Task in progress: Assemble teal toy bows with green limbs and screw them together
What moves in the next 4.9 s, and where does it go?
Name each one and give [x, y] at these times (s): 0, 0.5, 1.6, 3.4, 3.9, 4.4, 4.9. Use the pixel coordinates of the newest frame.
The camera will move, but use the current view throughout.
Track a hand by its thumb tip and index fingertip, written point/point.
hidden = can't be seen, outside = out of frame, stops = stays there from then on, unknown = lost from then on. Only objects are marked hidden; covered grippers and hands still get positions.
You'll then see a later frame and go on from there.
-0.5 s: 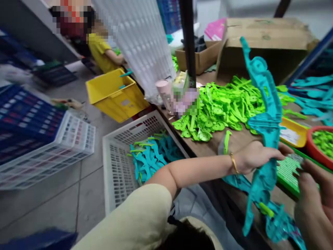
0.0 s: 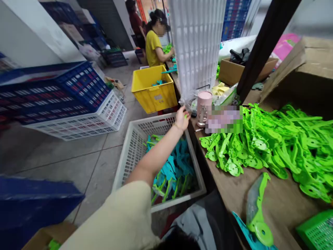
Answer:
left hand: [190, 104]/[192, 104] outside/[321, 199] outside outside outside/[293, 249] outside outside/[296, 236]

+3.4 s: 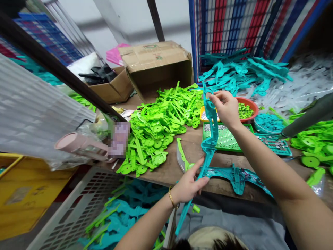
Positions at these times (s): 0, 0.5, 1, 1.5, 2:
teal toy bow half shell: [210, 146] [209, 149] [212, 151] [237, 135] [234, 151]
left hand: [209, 178]/[203, 156] [201, 181]/[202, 160] [206, 184]/[205, 162] [193, 174]/[194, 155] [212, 159]/[211, 148]
right hand: [208, 94]/[213, 101] [225, 93]/[216, 97] [222, 97]/[222, 99] [322, 93]/[283, 96] [268, 171]/[269, 146]

